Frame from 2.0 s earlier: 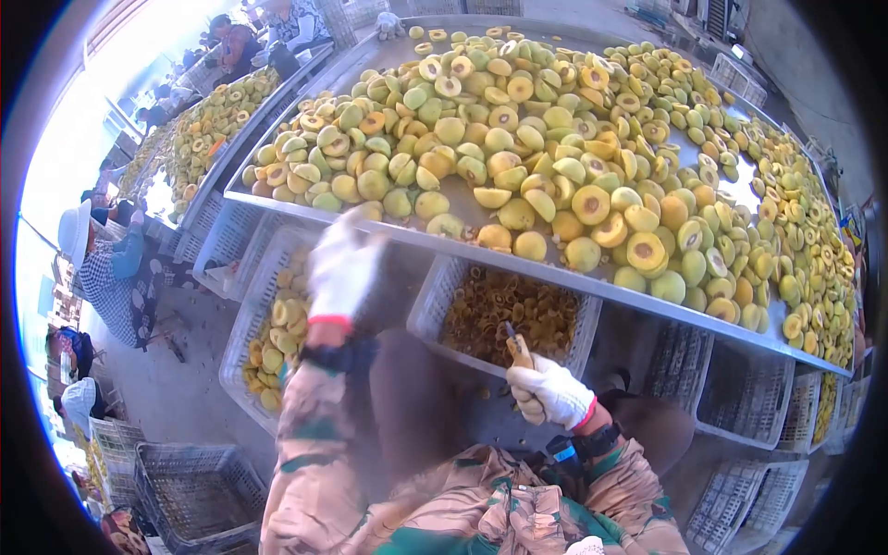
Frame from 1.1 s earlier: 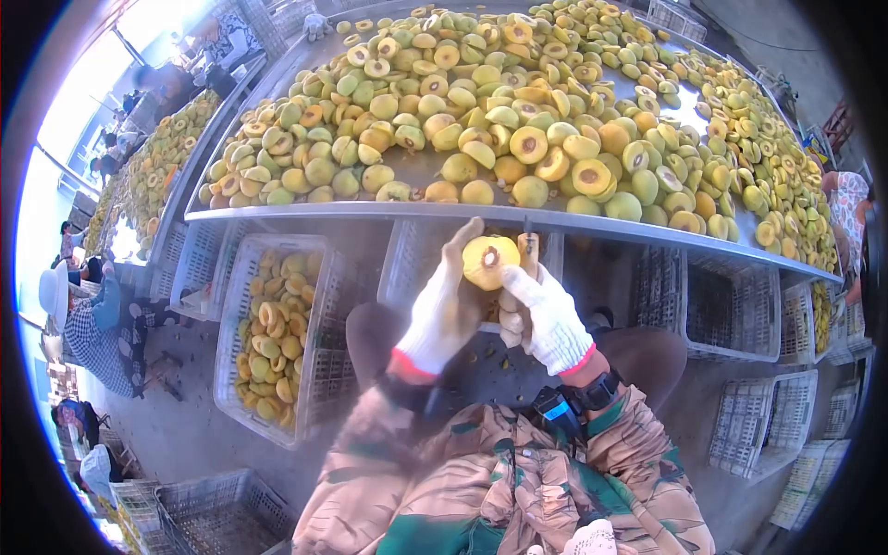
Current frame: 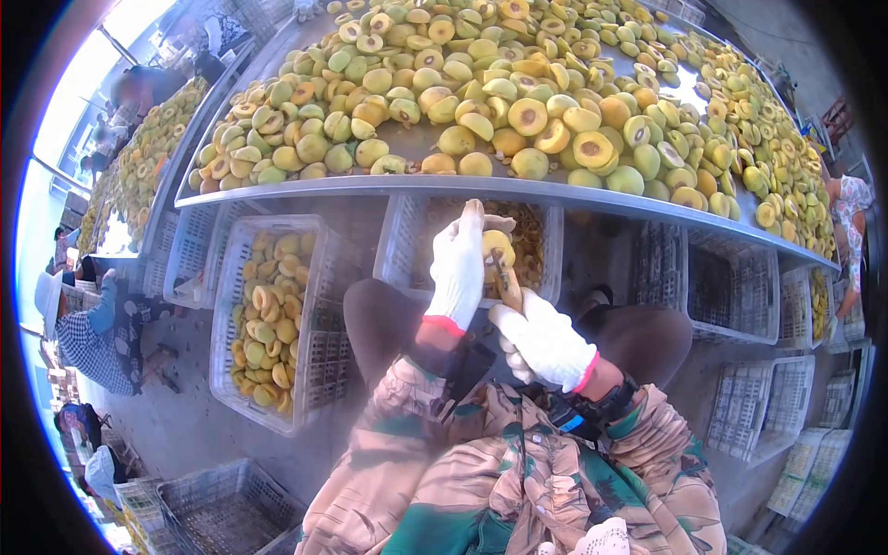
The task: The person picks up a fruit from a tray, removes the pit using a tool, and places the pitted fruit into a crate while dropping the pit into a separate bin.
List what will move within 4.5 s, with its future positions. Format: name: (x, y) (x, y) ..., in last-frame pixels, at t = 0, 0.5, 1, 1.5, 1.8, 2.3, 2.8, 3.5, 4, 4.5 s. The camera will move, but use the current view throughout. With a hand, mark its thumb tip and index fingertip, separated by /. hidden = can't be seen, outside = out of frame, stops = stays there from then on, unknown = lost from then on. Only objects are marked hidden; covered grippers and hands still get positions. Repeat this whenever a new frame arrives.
wooden-handled pitting knife: (506, 283) (508, 288) (503, 287) (506, 237) (499, 250) (519, 256) (524, 261) (540, 265) (496, 265) (500, 277)
yellow peach half: (495, 251) (502, 257) (502, 259) (394, 246) hidden hidden hidden hidden hidden hidden
yellow peach half: hidden hidden hidden hidden hidden hidden (419, 145) (411, 193) (474, 244) (480, 256)
left hand: (473, 203)/(503, 223) (490, 205)/(514, 231) (490, 206)/(521, 237) (387, 223)/(386, 219) (321, 175)/(295, 167) (380, 132)/(377, 115) (421, 138)/(397, 131) (400, 182)/(412, 172) (429, 218)/(468, 209) (439, 215)/(491, 225)
right hand: (495, 309)/(502, 317) (502, 317)/(508, 324) (506, 311)/(508, 327) (514, 268)/(516, 282) (497, 272)/(510, 280) (514, 278)/(522, 285) (519, 285)/(526, 291) (539, 277)/(547, 262) (493, 294)/(510, 283) (495, 303)/(515, 288)

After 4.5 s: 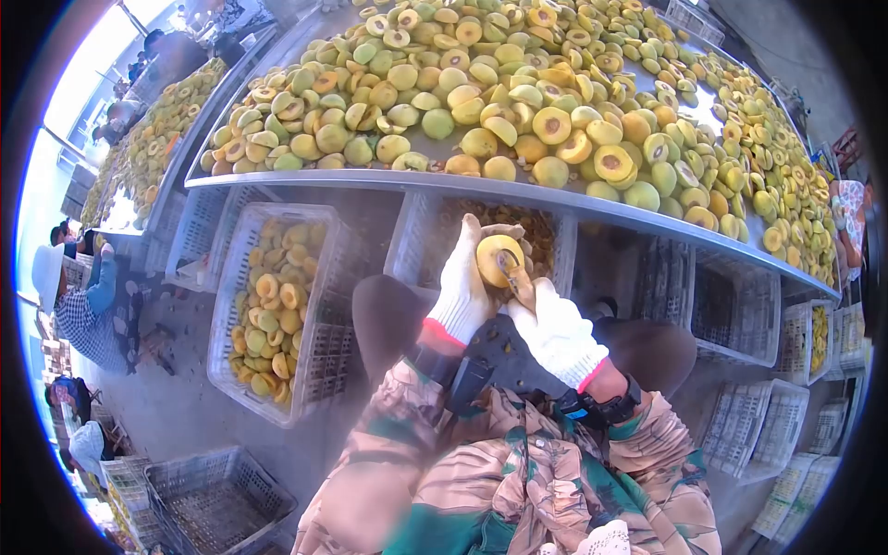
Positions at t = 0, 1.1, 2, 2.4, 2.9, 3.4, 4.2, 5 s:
wooden-handled pitting knife: (518, 282) (554, 259) (562, 257) (562, 250) (518, 280) (525, 291) (519, 295) (521, 300)
yellow peach half: (499, 259) (503, 249) (520, 268) (493, 252) (496, 265) (509, 268) (513, 262) (519, 269)
left hand: (462, 216)/(513, 230) (467, 208)/(506, 213) (489, 250)/(527, 234) (450, 223)/(495, 214) (461, 220)/(509, 230) (494, 208)/(529, 242) (482, 223)/(515, 236) (489, 227)/(523, 245)
right hand: (512, 307)/(531, 294) (536, 274)/(535, 279) (537, 277)/(544, 255) (537, 270)/(542, 267) (514, 311)/(529, 292) (520, 317)/(531, 309) (509, 325)/(512, 324) (510, 328)/(514, 330)

